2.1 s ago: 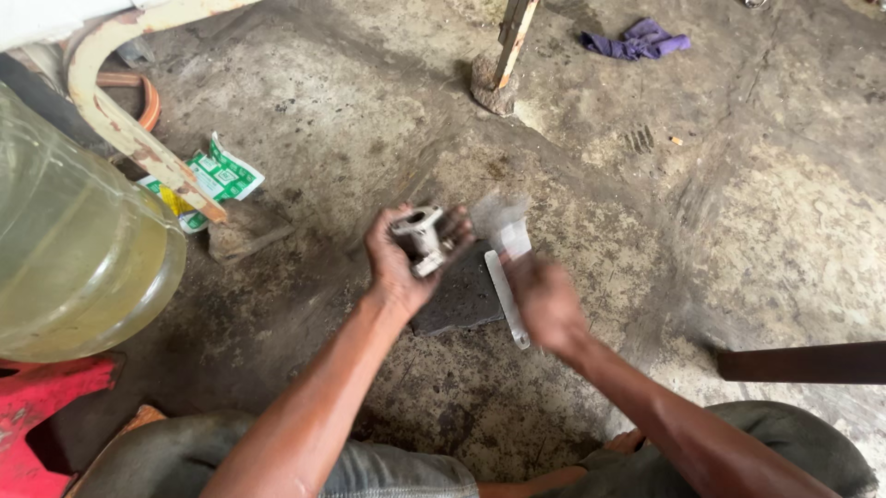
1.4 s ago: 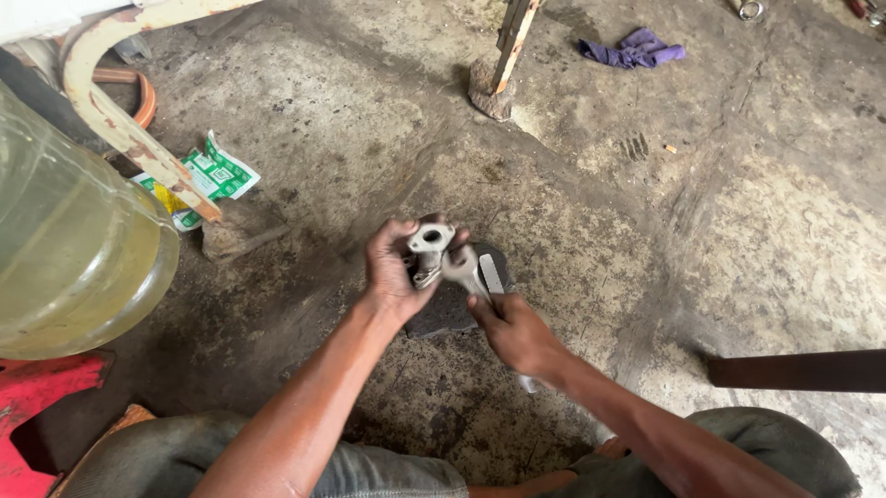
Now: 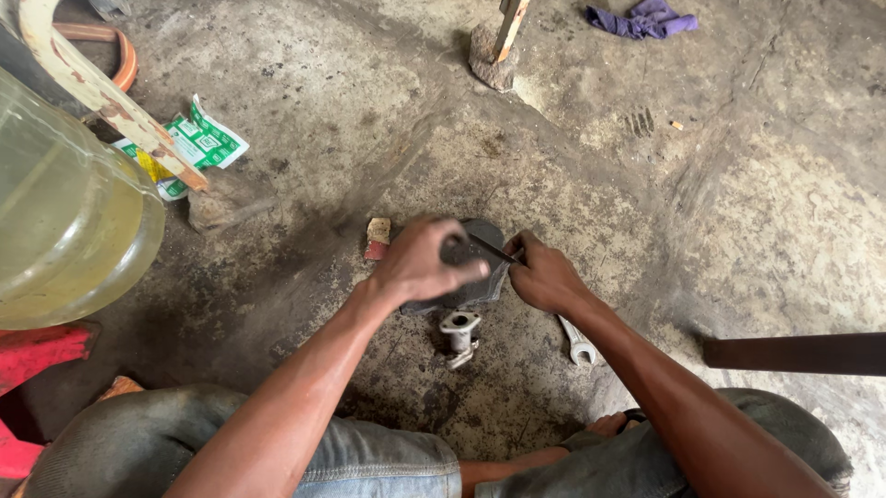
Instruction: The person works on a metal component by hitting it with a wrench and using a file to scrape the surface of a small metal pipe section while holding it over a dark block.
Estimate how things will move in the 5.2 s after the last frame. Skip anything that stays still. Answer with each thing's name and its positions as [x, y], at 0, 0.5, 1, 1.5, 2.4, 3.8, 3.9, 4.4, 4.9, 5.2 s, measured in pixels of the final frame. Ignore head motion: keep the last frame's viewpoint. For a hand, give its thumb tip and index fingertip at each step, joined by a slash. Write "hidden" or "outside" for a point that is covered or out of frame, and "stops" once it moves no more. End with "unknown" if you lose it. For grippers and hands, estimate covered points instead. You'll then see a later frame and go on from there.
small flanged metal pipe: [460, 339] [463, 330] [437, 263] [439, 258] [437, 262] [441, 259] [440, 262] [442, 259] stops
flat metal file: [496, 252] [516, 265] [505, 288] [462, 277] [464, 290] [492, 284] [502, 279] [483, 270] [464, 284] [482, 267]
left hand: [483, 274]/[463, 248] [418, 343]/[482, 294] [410, 281]/[442, 232] [416, 271]/[437, 243] [418, 279]/[438, 237] [425, 283]/[441, 236] [425, 283]/[441, 235] [424, 283]/[437, 237] [431, 278]/[441, 233] [433, 280]/[443, 234]
right hand: [514, 271]/[510, 255] [510, 266]/[519, 248] [491, 287]/[485, 287] [476, 299]/[471, 288] [479, 304]/[466, 294] [471, 282]/[464, 276] [485, 278]/[477, 273] [482, 279]/[477, 283] [468, 283]/[462, 277] [482, 275]/[476, 270]

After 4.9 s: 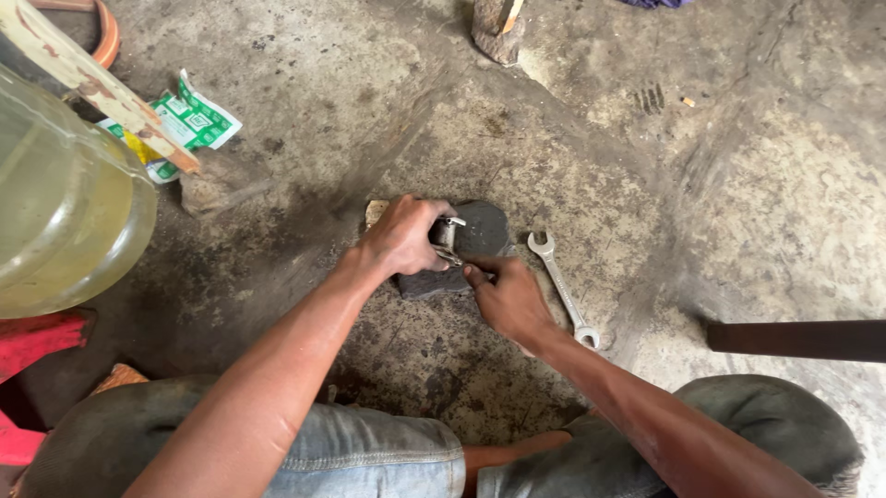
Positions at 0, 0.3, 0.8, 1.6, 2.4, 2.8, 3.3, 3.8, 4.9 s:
small flanged metal pipe: [446, 239] [446, 235] [445, 236] [447, 231] [444, 253] [444, 255] [447, 259] stops
flat metal file: [471, 267] [491, 251] [468, 253] [497, 220] [478, 242] [475, 243] [471, 238] [468, 243] [469, 245]
left hand: [433, 260]/[442, 213] [434, 262]/[445, 214] [436, 263]/[444, 215] [447, 257]/[445, 192] [442, 275]/[449, 211] [442, 283]/[453, 208] [439, 291]/[448, 209] [437, 289]/[446, 213] [431, 288]/[443, 208]
right hand: [471, 265]/[465, 259] [485, 257]/[479, 251] [473, 258]/[469, 250] [514, 236]/[506, 220] [486, 247]/[484, 238] [485, 244]/[481, 233] [483, 241]/[484, 228] [484, 251]/[476, 236] [484, 250]/[480, 239]

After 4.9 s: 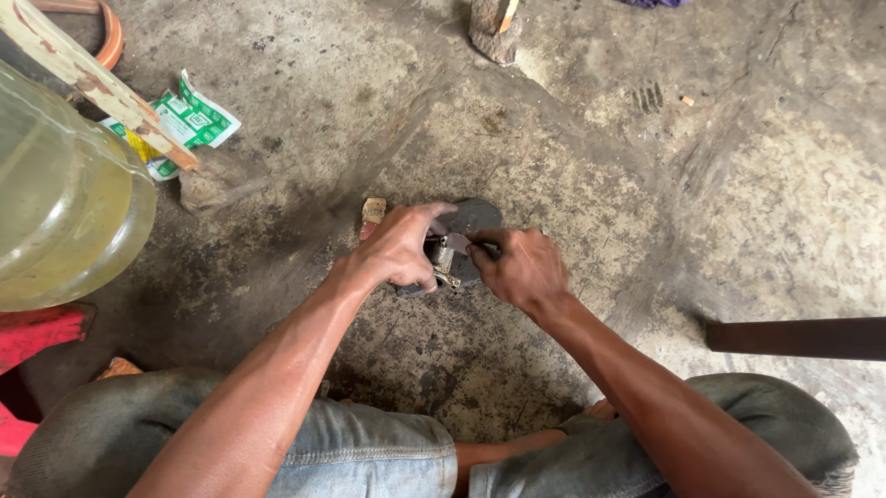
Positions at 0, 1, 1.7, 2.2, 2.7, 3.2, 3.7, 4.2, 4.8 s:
flat metal file: [464, 243] [489, 236] [462, 244] [489, 235] [471, 239] [459, 256] [452, 256] [452, 258] hidden
left hand: [426, 287]/[438, 207] [430, 289]/[444, 217] [431, 290]/[441, 221] [438, 273]/[457, 216] [427, 271]/[447, 224] [427, 266]/[446, 220] [430, 272]/[444, 221] [434, 276]/[448, 226] [437, 280]/[451, 225]
right hand: [478, 249]/[475, 237] [485, 233]/[483, 229] [467, 252]/[465, 247] [483, 239]/[480, 235] [472, 246]/[469, 251] [464, 258]/[470, 266] [464, 262]/[474, 274] [466, 269]/[474, 280] [479, 254]/[482, 262]

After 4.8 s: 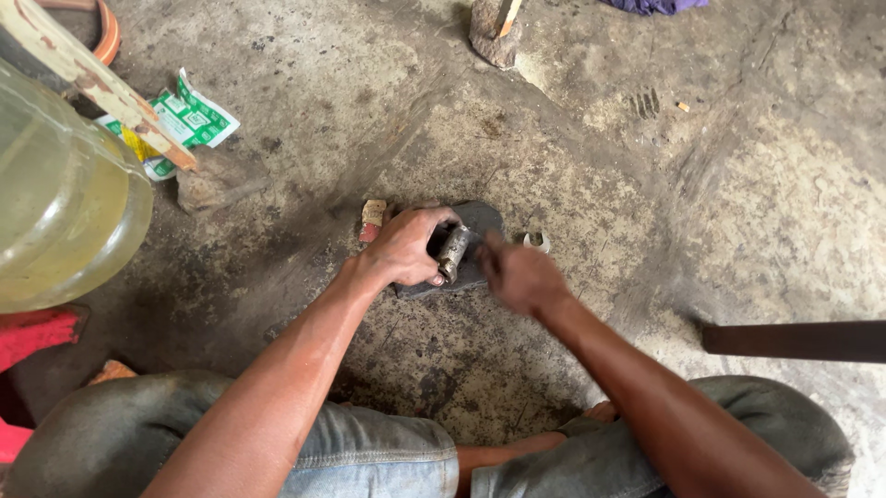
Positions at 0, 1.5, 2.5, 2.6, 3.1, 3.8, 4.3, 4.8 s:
small flanged metal pipe: [453, 252] [451, 232] [463, 239] [460, 232] [460, 240] [449, 253] stops
flat metal file: hidden [454, 248] [459, 247] [459, 241] [459, 248] [503, 272] [477, 277] [485, 275]
left hand: [438, 281]/[452, 226] [431, 260]/[451, 217] [452, 275]/[476, 223] [452, 270]/[472, 219] [447, 277]/[476, 220] [438, 291]/[449, 226] [436, 291]/[454, 223] [437, 289]/[459, 225]
right hand: [481, 255]/[484, 263] [476, 266]/[469, 260] [471, 261]/[473, 262] [472, 253]/[476, 264] [469, 261]/[480, 269] [495, 279]/[477, 271] [480, 283]/[467, 272] [485, 291]/[467, 275]

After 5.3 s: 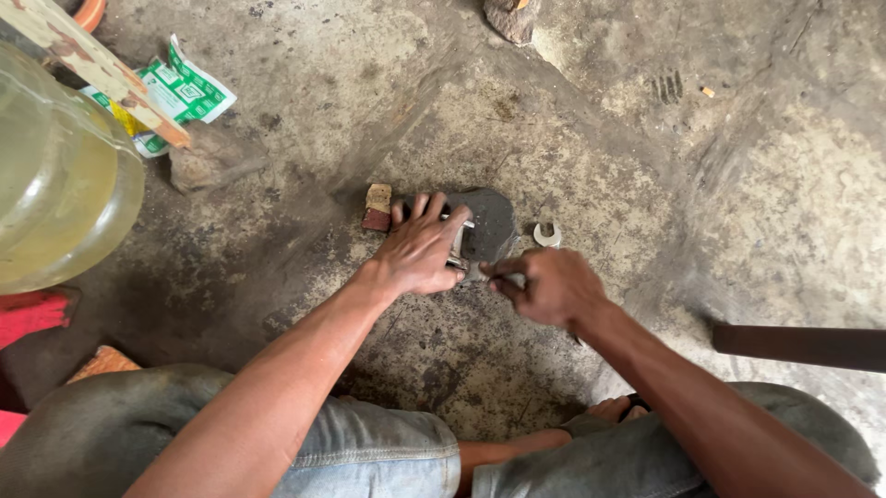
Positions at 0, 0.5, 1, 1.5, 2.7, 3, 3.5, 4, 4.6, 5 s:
flat metal file: [496, 275] [495, 267] [488, 271] [516, 270] [492, 273] stops
right hand: [490, 286]/[481, 282] [492, 276]/[487, 265] [487, 278]/[480, 266] [501, 279]/[496, 262] [485, 282]/[482, 273] [484, 279]/[476, 265] stops

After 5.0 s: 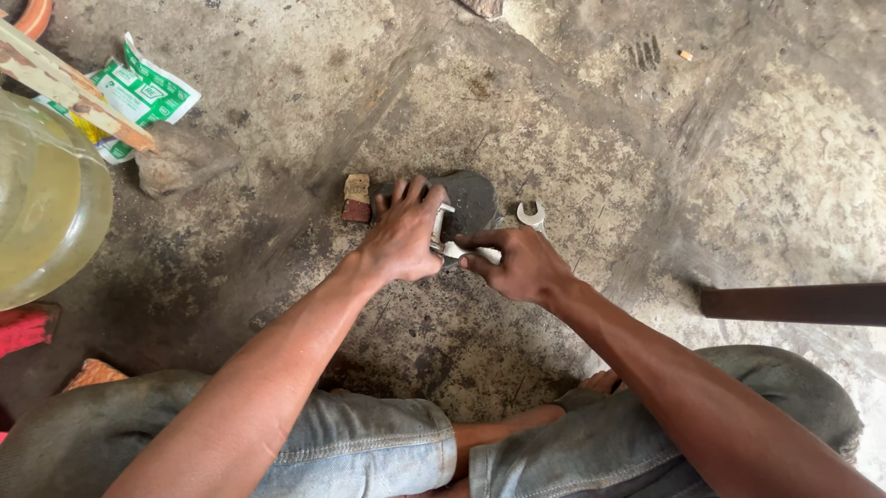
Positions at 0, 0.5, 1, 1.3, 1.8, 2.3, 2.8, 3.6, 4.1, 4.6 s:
small flanged metal pipe: [439, 227] [438, 225] [438, 225] [441, 225] [431, 188] [414, 204] [410, 206] [411, 195] [421, 208] [425, 215]
flat metal file: [472, 253] [470, 249] [465, 255] [477, 233] [489, 209] [471, 197] [465, 213] [458, 212] [462, 224] [463, 226]
left hand: [421, 265]/[437, 196] [421, 263]/[438, 196] [424, 261]/[436, 193] [436, 264]/[441, 199] [455, 227]/[432, 153] [425, 182]/[421, 176] [424, 180]/[416, 178] [423, 166]/[417, 173] [441, 190]/[436, 194] [446, 197]/[441, 201]
right hand: [457, 259]/[451, 243] [462, 258]/[452, 242] [453, 256]/[450, 240] [462, 234]/[455, 223] [483, 222]/[491, 198] [478, 199]/[475, 182] [467, 211]/[467, 204] [451, 217]/[453, 221] [468, 230]/[459, 225] [462, 235]/[465, 230]

